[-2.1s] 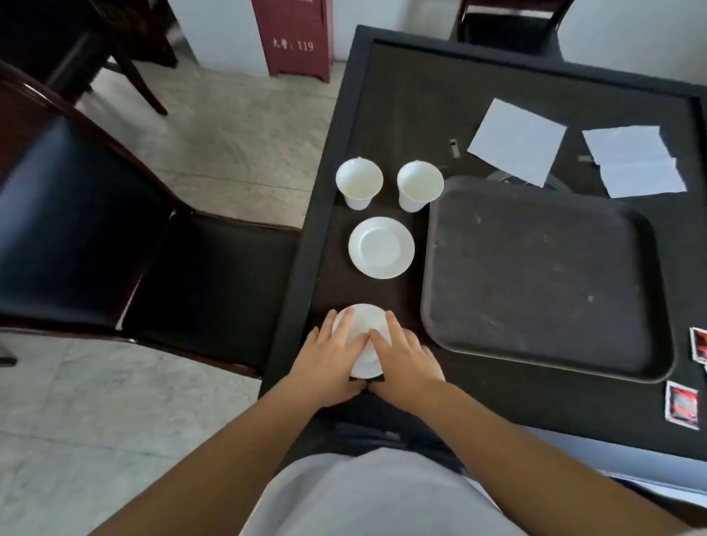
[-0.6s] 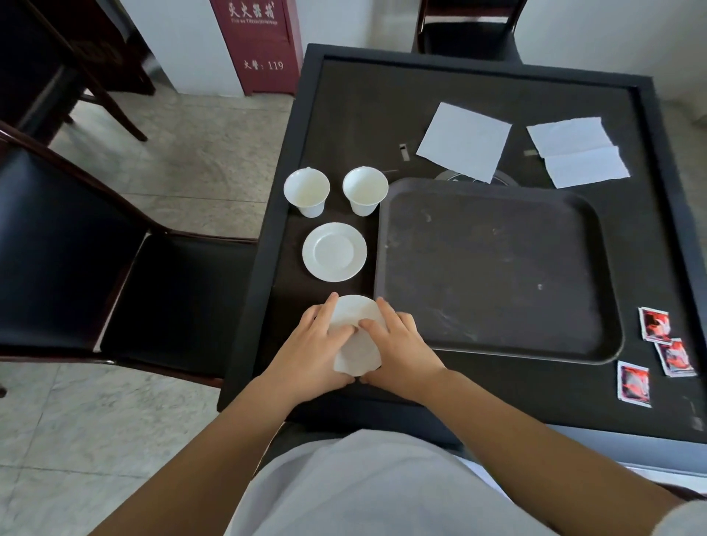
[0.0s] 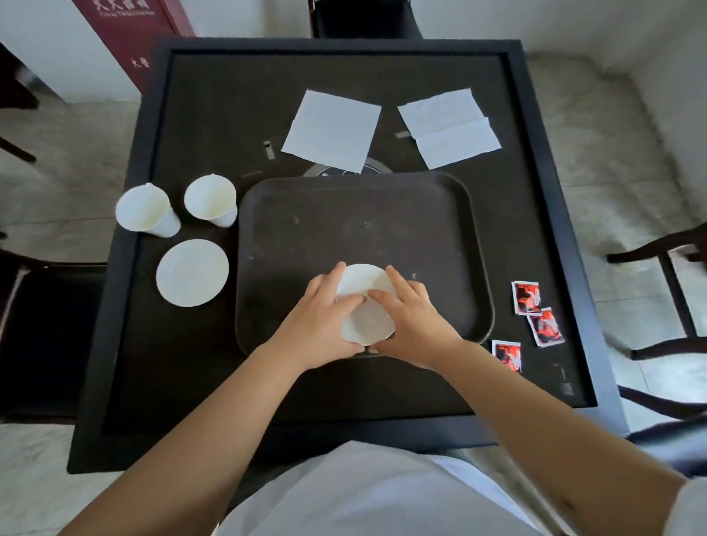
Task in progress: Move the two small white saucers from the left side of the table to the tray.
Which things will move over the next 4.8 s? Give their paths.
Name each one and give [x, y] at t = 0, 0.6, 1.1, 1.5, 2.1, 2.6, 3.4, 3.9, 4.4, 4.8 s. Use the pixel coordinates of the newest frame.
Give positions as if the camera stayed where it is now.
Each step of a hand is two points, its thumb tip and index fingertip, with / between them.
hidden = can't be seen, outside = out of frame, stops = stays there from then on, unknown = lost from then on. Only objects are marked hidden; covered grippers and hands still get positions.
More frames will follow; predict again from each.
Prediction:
small white saucer: [366, 304] [420, 233] [414, 220] stops
small white saucer: [192, 272] [192, 272] [192, 272] [192, 272] [192, 272] [192, 272] [191, 273] [191, 275] [203, 281] [279, 253]
left hand: [363, 344]/[363, 296] [420, 268]/[417, 230] [417, 251]/[406, 225] [412, 242]/[406, 225] [376, 252]/[359, 217] [201, 291]/[184, 255] [180, 302]/[179, 264] [179, 307]/[183, 269] [191, 313]/[195, 277] [267, 283]/[271, 251]
right hand: [369, 346]/[369, 288] [424, 266]/[424, 224] [421, 247]/[420, 212] [418, 232]/[420, 216] [391, 247]/[402, 215] [218, 295]/[224, 252] [193, 308]/[198, 264] [183, 303]/[199, 264] [195, 316]/[210, 273] [276, 284]/[287, 248]

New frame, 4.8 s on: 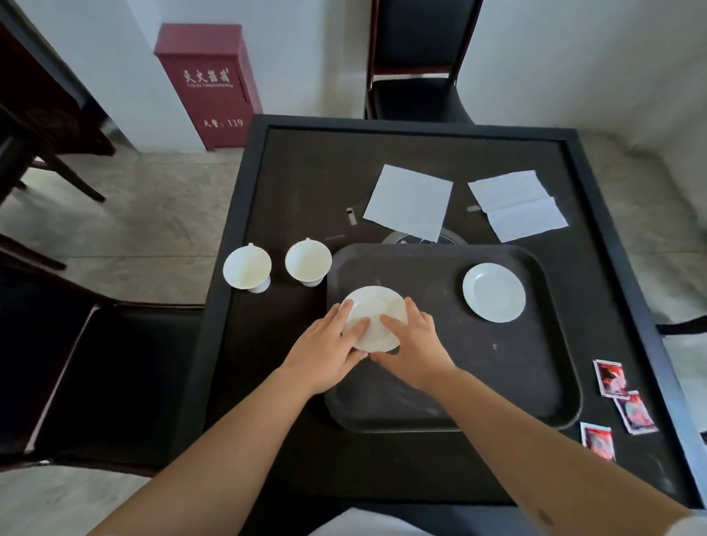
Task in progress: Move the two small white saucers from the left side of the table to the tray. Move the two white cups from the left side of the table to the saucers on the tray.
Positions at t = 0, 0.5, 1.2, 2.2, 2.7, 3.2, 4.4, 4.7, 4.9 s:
small white saucer: [374, 318] [398, 289] stops
white cup with handle: [247, 269] [247, 269] [247, 269] [247, 269] [250, 268] [256, 272] [267, 340] [288, 386] [315, 399]
left hand: [363, 347]/[366, 316] [389, 315]/[390, 288] [387, 322]/[384, 294] [271, 326]/[261, 293] [234, 290]/[226, 255] [246, 291]/[243, 244] [262, 384]/[233, 297] [278, 437]/[264, 361] [304, 451]/[299, 367]
right hand: [372, 349]/[381, 314] [396, 316]/[403, 288] [396, 316]/[404, 290] [277, 322]/[278, 291] [241, 288]/[247, 264] [252, 289]/[252, 242] [246, 387]/[266, 300] [267, 444]/[290, 344] [294, 459]/[312, 367]

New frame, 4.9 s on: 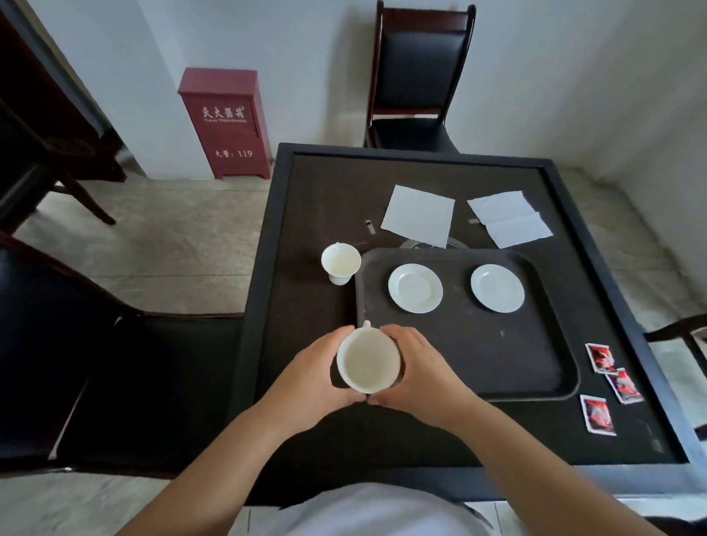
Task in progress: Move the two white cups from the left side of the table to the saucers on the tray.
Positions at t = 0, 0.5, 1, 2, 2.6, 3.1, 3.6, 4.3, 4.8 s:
white cup with handle: [368, 360] [456, 361] [552, 356] [516, 288] [511, 278] stops
left hand: [367, 396]/[361, 326] [461, 396]/[450, 326] [568, 384]/[539, 323] [523, 307]/[502, 265] [516, 296]/[498, 258] [524, 302]/[502, 262] [542, 351]/[514, 310] [501, 391]/[472, 346] [384, 376]/[363, 331]
right hand: [361, 400]/[371, 327] [458, 403]/[466, 329] [569, 391]/[558, 324] [522, 304]/[524, 264] [515, 292]/[517, 259] [528, 303]/[537, 263] [556, 361]/[553, 313] [514, 394]/[504, 340] [399, 382]/[400, 332]

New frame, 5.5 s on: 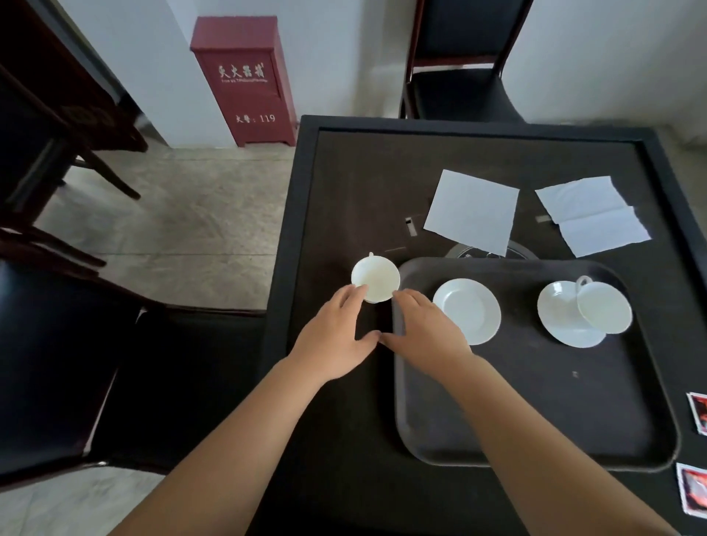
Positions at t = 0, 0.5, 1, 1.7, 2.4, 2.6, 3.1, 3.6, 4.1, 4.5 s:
white cup with handle: [374, 279] [374, 280] [378, 289] [441, 377] [521, 388] [515, 375] [475, 324] [468, 310] stops
left hand: [379, 330]/[364, 282] [377, 311]/[362, 258] [379, 318]/[363, 266] [447, 425]/[435, 348] [548, 437]/[520, 359] [540, 417]/[513, 344] [491, 351]/[468, 292] [482, 329]/[466, 279] [487, 329]/[463, 272] [507, 360]/[483, 299]
right hand: [377, 331]/[395, 288] [374, 300]/[390, 253] [377, 312]/[390, 261] [435, 426]/[455, 349] [545, 444]/[544, 359] [534, 423]/[536, 345] [488, 353]/[497, 294] [481, 330]/[488, 280] [488, 341]/[501, 276] [521, 373]/[533, 306]

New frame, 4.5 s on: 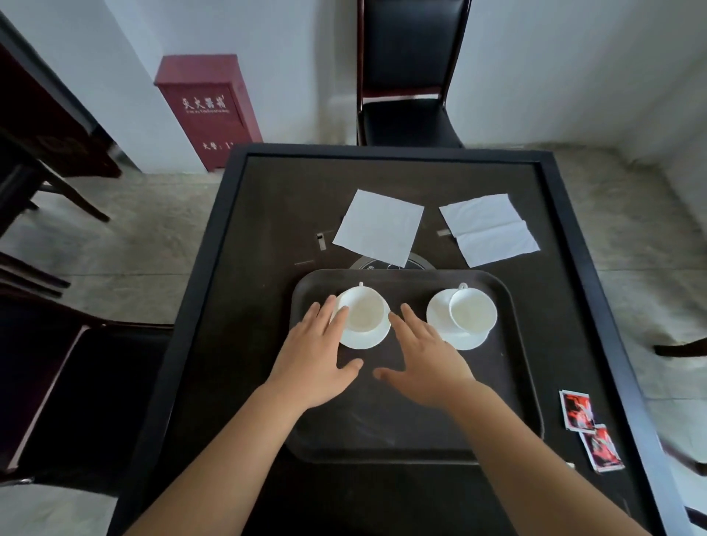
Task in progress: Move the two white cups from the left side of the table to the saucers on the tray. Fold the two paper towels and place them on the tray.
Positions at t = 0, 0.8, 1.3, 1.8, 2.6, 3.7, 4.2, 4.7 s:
smooth white paper towel: [379, 227] [379, 227] [379, 227] [381, 230] [377, 232] [373, 242] [373, 251] [376, 237]
left hand: [361, 356]/[344, 302] [388, 314]/[378, 263] [374, 235]/[371, 208] [364, 231]/[370, 208] [360, 213]/[356, 193] [360, 222]/[363, 223] [363, 240]/[363, 230] [361, 232]/[360, 227]
right hand: [371, 368]/[390, 307] [384, 330]/[405, 274] [385, 241]/[398, 211] [388, 237]/[393, 213] [402, 215]/[410, 201] [409, 210]/[406, 211] [397, 231]/[401, 229] [399, 226]/[400, 222]

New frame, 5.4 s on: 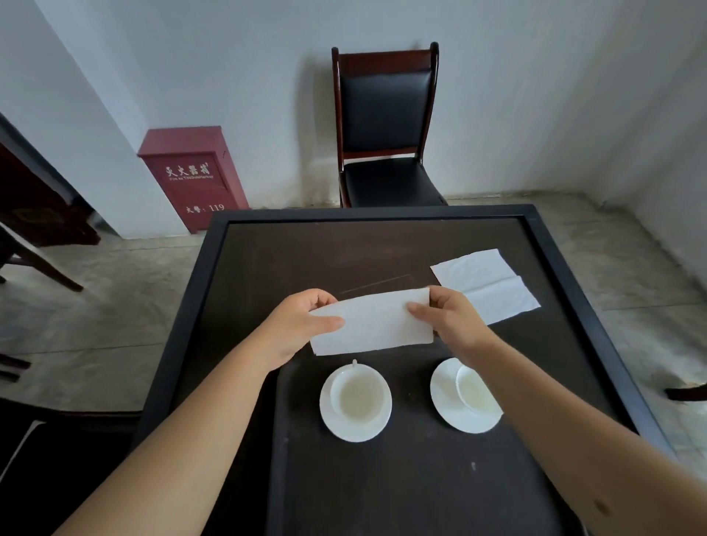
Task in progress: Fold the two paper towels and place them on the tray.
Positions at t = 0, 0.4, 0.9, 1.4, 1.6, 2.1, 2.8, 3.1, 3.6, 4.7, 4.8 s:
smooth white paper towel: [371, 322] [380, 438] [381, 504] [376, 507] [377, 509] [379, 507] [379, 507] [379, 507] [379, 507] hidden hidden
left hand: [343, 322]/[340, 315] [339, 419]/[340, 434] [334, 497]/[335, 483] [318, 499]/[319, 460] [336, 523]/[334, 481] outside/[352, 531] outside/[350, 511] outside/[370, 497] [497, 470]/[468, 404] [452, 299]/[461, 275] [447, 299]/[460, 274]
right hand: [406, 305]/[405, 307] [422, 424]/[414, 421] [421, 487]/[415, 486] [418, 497]/[426, 477] [414, 512]/[431, 467] outside/[395, 525] outside/[399, 532] outside/[430, 508] [507, 468]/[517, 412] [502, 272]/[501, 260] [505, 271]/[510, 254]

